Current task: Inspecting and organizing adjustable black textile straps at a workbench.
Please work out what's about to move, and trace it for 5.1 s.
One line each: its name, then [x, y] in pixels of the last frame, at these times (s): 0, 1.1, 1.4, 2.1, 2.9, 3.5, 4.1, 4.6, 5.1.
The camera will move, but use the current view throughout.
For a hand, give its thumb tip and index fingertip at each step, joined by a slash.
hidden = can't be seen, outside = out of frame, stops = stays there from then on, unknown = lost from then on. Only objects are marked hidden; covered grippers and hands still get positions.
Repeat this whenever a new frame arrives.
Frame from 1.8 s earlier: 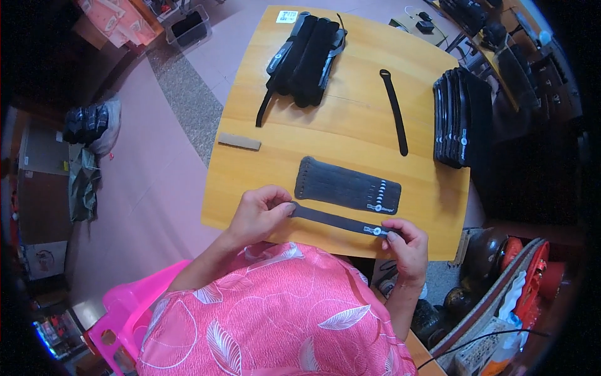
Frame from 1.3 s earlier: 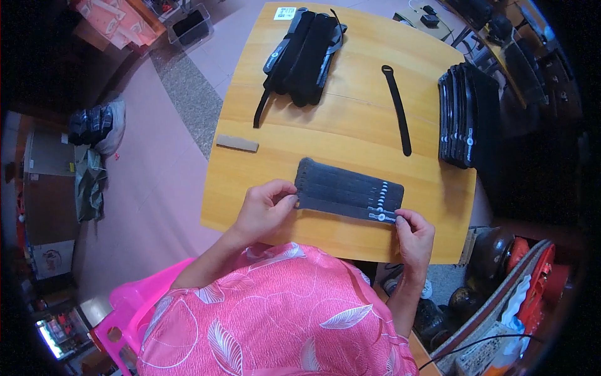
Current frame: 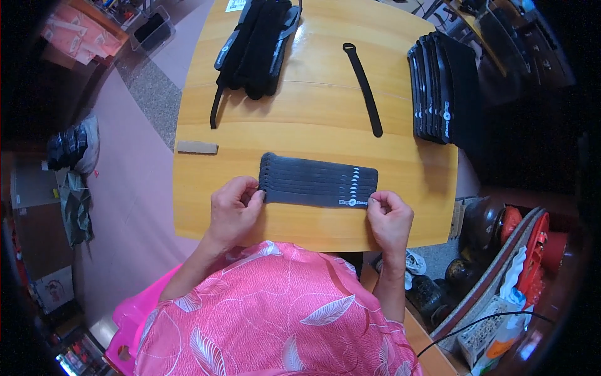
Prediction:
sheet of overlapping black straps: [318, 180] [318, 180] [318, 180] [325, 183] [323, 185] [322, 183] [352, 164] [311, 203] [462, 113]
right hand: [373, 201]/[374, 198] [286, 191]/[290, 155] [323, 194]/[337, 159] [360, 174]/[376, 164] [365, 176]/[380, 166] [369, 165]/[376, 173] [493, 205]/[477, 210] [323, 239]/[346, 188] [429, 153]/[487, 121]

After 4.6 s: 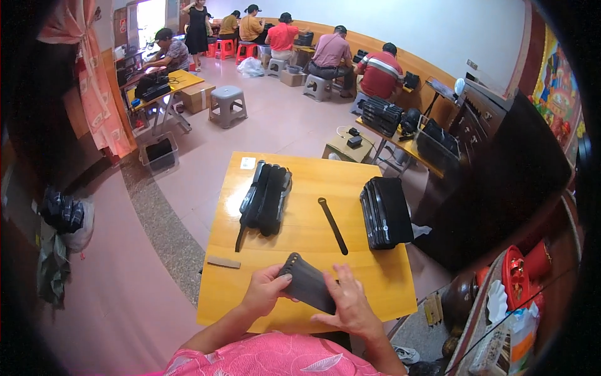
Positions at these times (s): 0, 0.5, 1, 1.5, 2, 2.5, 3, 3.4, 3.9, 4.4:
sheet of overlapping black straps: [311, 285] [385, 218] [391, 201] stops
black strap with loop end: [333, 226] [333, 226] [333, 226] [333, 226] [333, 226] [333, 226] [331, 220] [332, 215] [285, 277] [287, 274]
left hand: [289, 277]/[297, 269] [294, 276]/[299, 270] [293, 280]/[296, 272] [294, 280]/[296, 274] [296, 282]/[297, 274] [298, 285]/[299, 275] [302, 290]/[303, 278] [303, 297]/[305, 282] [285, 273]/[280, 264] [283, 272]/[268, 260]
right hand: [320, 310]/[329, 271] [373, 247]/[403, 217] [382, 211]/[407, 195] [380, 209]/[404, 196] [384, 205]/[404, 193] [380, 210]/[404, 191] [333, 233]/[341, 228] [339, 228]/[341, 228] [328, 262]/[336, 249] [381, 209]/[396, 198]

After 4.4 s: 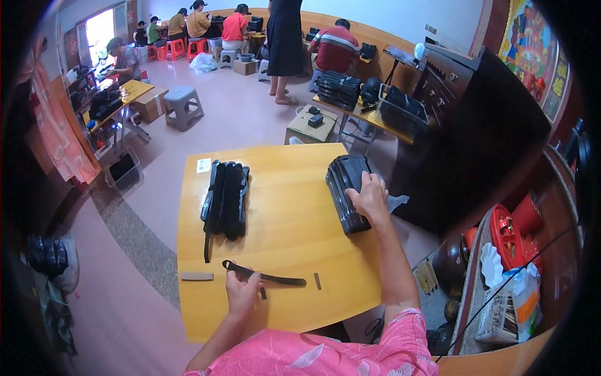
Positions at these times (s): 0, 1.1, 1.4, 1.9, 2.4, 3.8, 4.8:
sheet of overlapping black straps: [362, 180] [367, 167] [397, 167] [290, 311] [283, 308] [290, 301] [279, 285]
black strap with loop end: [264, 276] [263, 275] [268, 276] [267, 272] [267, 272] [297, 256] [293, 255]
left hand: [258, 276]/[241, 265] [253, 274]/[237, 261] [253, 275]/[245, 275] [262, 303]/[264, 294] [252, 301]/[248, 296] [249, 302]/[246, 296] [246, 294]/[240, 286]
right hand: [350, 191]/[365, 177] [362, 173]/[369, 177] [409, 167]/[410, 171] [301, 304]/[305, 301] [309, 297]/[316, 293] [327, 261]/[329, 252] [308, 259]/[311, 253]

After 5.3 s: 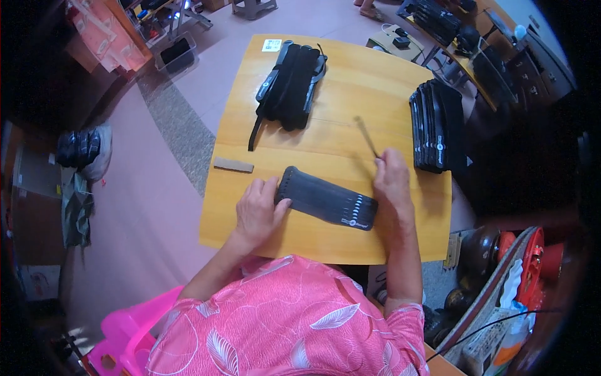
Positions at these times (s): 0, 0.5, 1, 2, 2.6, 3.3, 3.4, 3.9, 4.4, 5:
black strap with loop end: [374, 150] [317, 237] [323, 225] [320, 215] stops
left hand: [286, 200]/[277, 184] [291, 229]/[295, 225] [278, 213]/[281, 212] [274, 202]/[273, 204] [271, 203]/[271, 202] [272, 204]/[271, 202] [272, 202]/[272, 202] [272, 202]/[272, 202] [276, 203]/[274, 200] [271, 204]/[267, 197]
right hand: [375, 164]/[381, 163] [339, 247]/[346, 240] [371, 238]/[368, 234] [371, 231]/[370, 231] [369, 231]/[368, 231] [369, 231]/[368, 231] [369, 230]/[368, 230] [369, 229]/[370, 230] [371, 231]/[372, 232] [369, 229]/[375, 228]

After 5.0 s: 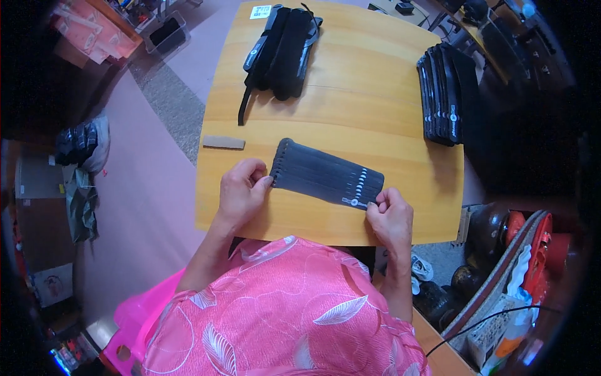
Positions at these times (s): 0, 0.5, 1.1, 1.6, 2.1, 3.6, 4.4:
small cardboard strip: [224, 142] [224, 142] [235, 144] hidden hidden [256, 155] [256, 155]
left hand: [269, 182]/[263, 175] [324, 191]/[317, 149] [238, 149]/[233, 137] [268, 166]/[273, 140] [269, 166]/[277, 144] [324, 190]/[324, 154] [307, 165]/[298, 143]
right hand: [376, 207]/[383, 206] [319, 179]/[331, 151] [330, 190]/[344, 157] [328, 189]/[343, 157] unknown

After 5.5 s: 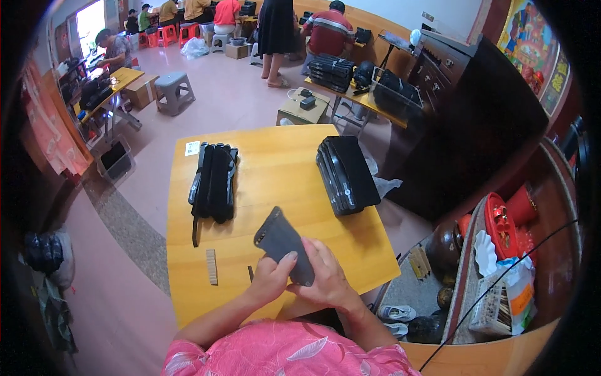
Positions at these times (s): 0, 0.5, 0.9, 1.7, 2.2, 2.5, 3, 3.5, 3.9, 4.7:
sheet of overlapping black straps: [285, 246] [363, 166] [358, 165] [353, 166] stops
left hand: [292, 254]/[298, 253] [312, 258]/[304, 242] [311, 259]/[303, 243] [311, 260]/[304, 243] [310, 259]/[303, 242] [313, 257]/[308, 240] [225, 203]/[222, 195] [208, 181]/[201, 176] [209, 182]/[203, 181] [188, 154]/[194, 157]
right hand: [291, 285]/[308, 239] [349, 183]/[376, 157] [347, 180]/[374, 160] [343, 179]/[367, 160] [336, 182]/[363, 157] [338, 181]/[358, 152] [398, 340]/[351, 299] [395, 341]/[392, 327] [257, 230]/[247, 211] [212, 198]/[216, 173]

